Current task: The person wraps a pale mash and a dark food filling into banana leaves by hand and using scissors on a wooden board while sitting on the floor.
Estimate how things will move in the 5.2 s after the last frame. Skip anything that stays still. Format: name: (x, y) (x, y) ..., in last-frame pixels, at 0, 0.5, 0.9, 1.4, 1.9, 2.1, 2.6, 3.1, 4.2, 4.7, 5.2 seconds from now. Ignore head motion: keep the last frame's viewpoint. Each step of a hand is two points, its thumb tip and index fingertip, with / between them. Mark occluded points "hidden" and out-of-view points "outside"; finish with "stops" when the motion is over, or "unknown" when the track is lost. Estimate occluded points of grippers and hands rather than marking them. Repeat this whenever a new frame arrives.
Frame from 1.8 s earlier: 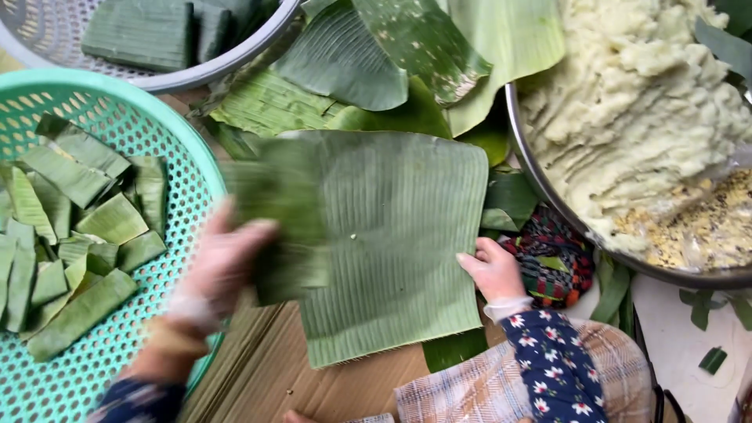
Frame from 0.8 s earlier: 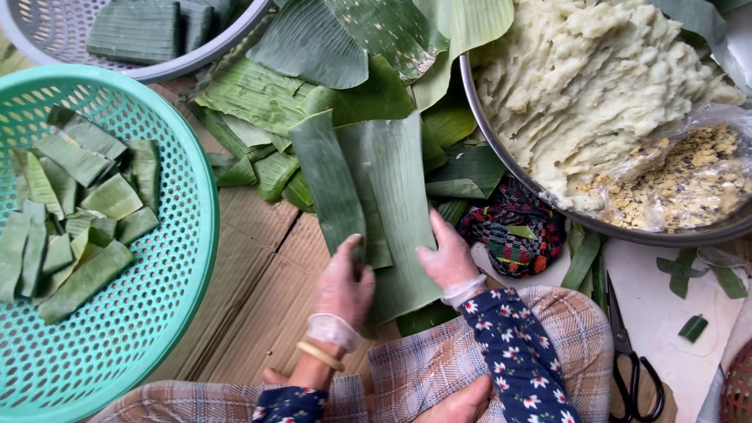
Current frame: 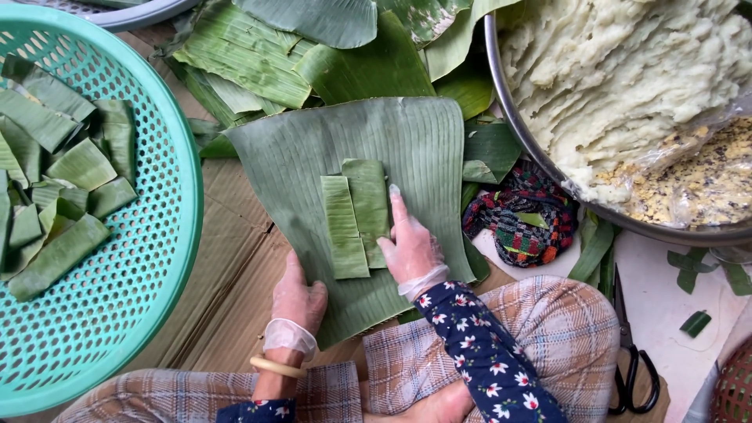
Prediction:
large gray-green banana leaf wrapper: (358, 211) (379, 202) (374, 198) (356, 209) (365, 215) (384, 225) (373, 239) (419, 282) (435, 314) (347, 195) (277, 179)
bunch of small banana leaf strips: (356, 219) (373, 232) (387, 231) hidden hidden hidden hidden hidden hidden hidden hidden
black-handled scissors: (626, 347) (626, 347) (626, 347) (626, 347) (626, 347) (617, 337) (620, 360) (587, 344) (600, 358) (650, 328) (408, 318)
curled banana leaf trimming: hidden hidden hidden hidden hidden hidden hidden hidden (536, 223) (515, 200) (515, 200)
left hand: (315, 286)/(300, 245) (365, 283)/(349, 235) (379, 264)/(370, 227) (343, 243)/(332, 234) (357, 252)/(345, 210) (366, 268)/(345, 205) (334, 272)/(350, 256) (355, 306)/(367, 319) (382, 334)/(388, 356) (341, 244)/(344, 216) (294, 211)/(243, 179)
right hand: (382, 238)/(398, 187) (389, 260)/(392, 209) (427, 250)/(442, 200) (372, 271)/(363, 226) (632, 312)/(642, 293) (602, 358)/(636, 333) (605, 404)/(608, 377) outside/(574, 324) outside/(572, 335) (644, 334)/(605, 330) (501, 376)/(410, 302)

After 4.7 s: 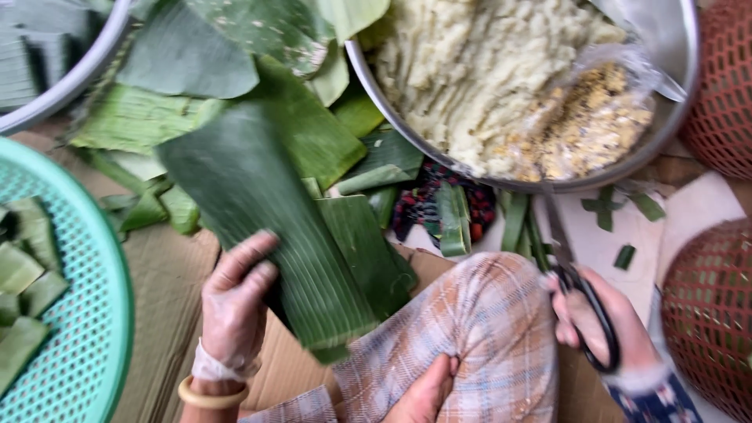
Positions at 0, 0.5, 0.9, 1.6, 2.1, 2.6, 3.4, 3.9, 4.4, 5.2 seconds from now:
large gray-green banana leaf wrapper: (268, 229) (188, 232) (183, 243) (207, 240) (329, 248) (334, 328) (340, 262) (346, 297) (376, 300) (328, 263)
black-handled scissors: (566, 276) (362, 328) (365, 311) (417, 282) (569, 313) stops
left hand: (272, 275)/(270, 249) (210, 257)/(156, 240) (230, 259)/(180, 243) (254, 260)/(208, 239) (319, 300)/(337, 269) (309, 331)/(300, 247) (302, 279)/(319, 248) (313, 298)/(319, 263) (354, 327)/(367, 332) (313, 279)/(312, 249)
right hand: (565, 283)/(538, 289) (458, 358)/(364, 313) (357, 322)/(348, 299) (430, 288)/(404, 282) (577, 320)/(591, 300) (379, 293)/(349, 274) (385, 271)/(377, 259) (387, 254)/(404, 240) (381, 277)/(365, 247) (352, 299)/(371, 240)

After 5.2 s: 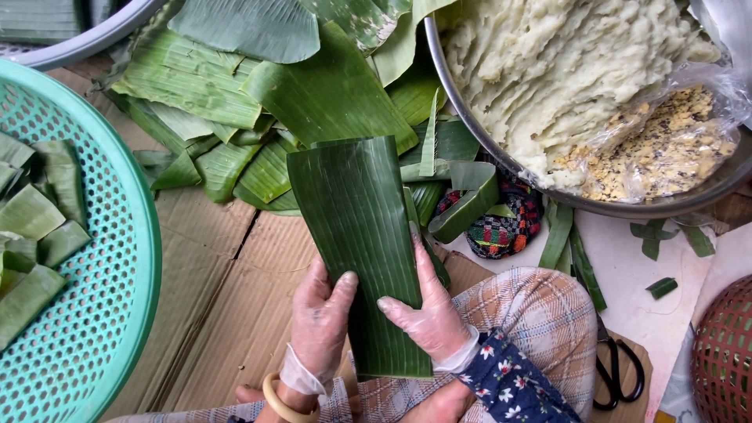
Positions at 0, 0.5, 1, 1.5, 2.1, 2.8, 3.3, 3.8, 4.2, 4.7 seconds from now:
large gray-green banana leaf wrapper: (364, 256) (396, 273) (355, 262) (462, 237) (415, 287) (368, 344) (381, 255) (402, 249) (385, 253) (379, 309)
left hand: (352, 274)/(351, 239) (359, 274)/(356, 255) (321, 260)/(319, 268) (282, 242)/(240, 209) (375, 327)/(377, 274) (360, 318)/(384, 282) (346, 269)/(366, 232) (359, 310)/(357, 310) (355, 285)/(371, 270) (354, 324)/(375, 302)
right hand: (384, 297)/(409, 236) (423, 280)/(403, 280) (385, 270)/(373, 250) (498, 235)/(493, 210) (453, 265)/(442, 250) (415, 367)/(375, 306) (400, 265)/(395, 228) (423, 260)/(416, 225) (404, 267)/(401, 232) (449, 274)/(433, 228)

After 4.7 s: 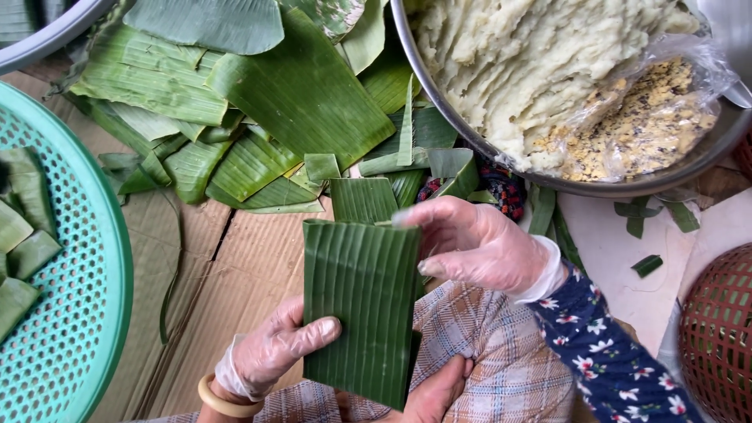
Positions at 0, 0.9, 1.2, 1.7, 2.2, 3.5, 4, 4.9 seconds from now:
large gray-green banana leaf wrapper: (360, 308) (367, 332) (371, 331) (368, 304) (358, 303) (328, 222) (315, 223) (317, 257)
left hand: (333, 324)/(356, 300) (344, 331)/(362, 300) (348, 321)/(365, 295) (314, 280)/(325, 236) (321, 268)/(328, 255) (306, 303)/(302, 283) (310, 255)/(308, 241) (282, 234)/(278, 233)
right hand: (425, 269)/(408, 222) (379, 314)/(347, 268) (421, 320)/(371, 261) (380, 277)/(373, 254) (356, 278)/(353, 263) (349, 188)/(364, 192) (343, 194)/(343, 202) (311, 222)/(312, 210)

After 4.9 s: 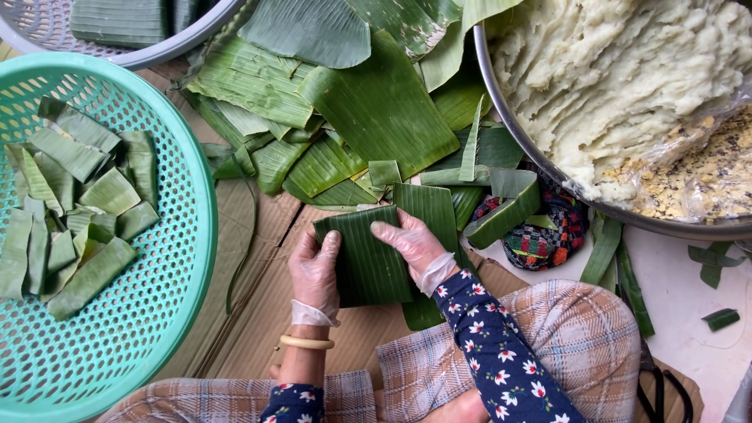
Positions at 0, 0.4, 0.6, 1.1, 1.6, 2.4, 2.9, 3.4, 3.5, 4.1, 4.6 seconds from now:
large gray-green banana leaf wrapper: (367, 256) (366, 260) (363, 264) (343, 218) (169, 7) outside outside outside outside outside outside
left hand: (337, 231)/(334, 230) (336, 228)/(338, 237) (328, 230)/(335, 250) (297, 196)/(297, 195) (136, 21)/(84, 21) (196, 52)/(200, 13) (264, 25)/outside outside outside (317, 109)/(291, 64) (313, 184)/(328, 165)
right hand: (367, 223)/(368, 212) (346, 233)/(339, 198) (341, 243)/(336, 203) (396, 190)/(391, 162) (388, 212)/(393, 187) (388, 208)/(386, 182) (384, 209)/(381, 184) (382, 222)/(379, 201) (376, 210)/(375, 190) (368, 200)/(384, 159) (444, 246)/(437, 235)

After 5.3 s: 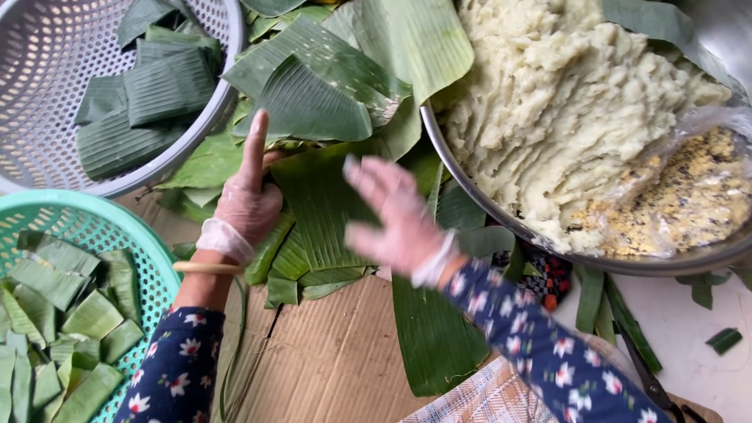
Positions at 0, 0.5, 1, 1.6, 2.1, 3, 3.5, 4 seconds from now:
glossy green rectangular leaf piece: (329, 206) (371, 175) (501, 195) (455, 323) (448, 281) stops
long bright green banana leaf: hidden hidden hidden (395, 199) (410, 157) (384, 163) (456, 346) (398, 346)
broad green banana leaf sheet: hidden hidden hidden hidden (330, 352) (351, 395) stops
left hand: (269, 190)/(267, 113) (329, 243)/(320, 195) (325, 205)/(319, 210) (137, 244)/(148, 216) (369, 402)/(369, 359) (365, 338)/(363, 314) (295, 367)/(300, 323) (364, 292)/(358, 261)
right hand: (354, 237)/(346, 166) (412, 161)/(412, 166) (476, 274)/(476, 266) (471, 271)/(421, 287) (494, 241)/(471, 228) (346, 274)/(334, 238) (576, 253)/(567, 229) (436, 259)/(426, 239)

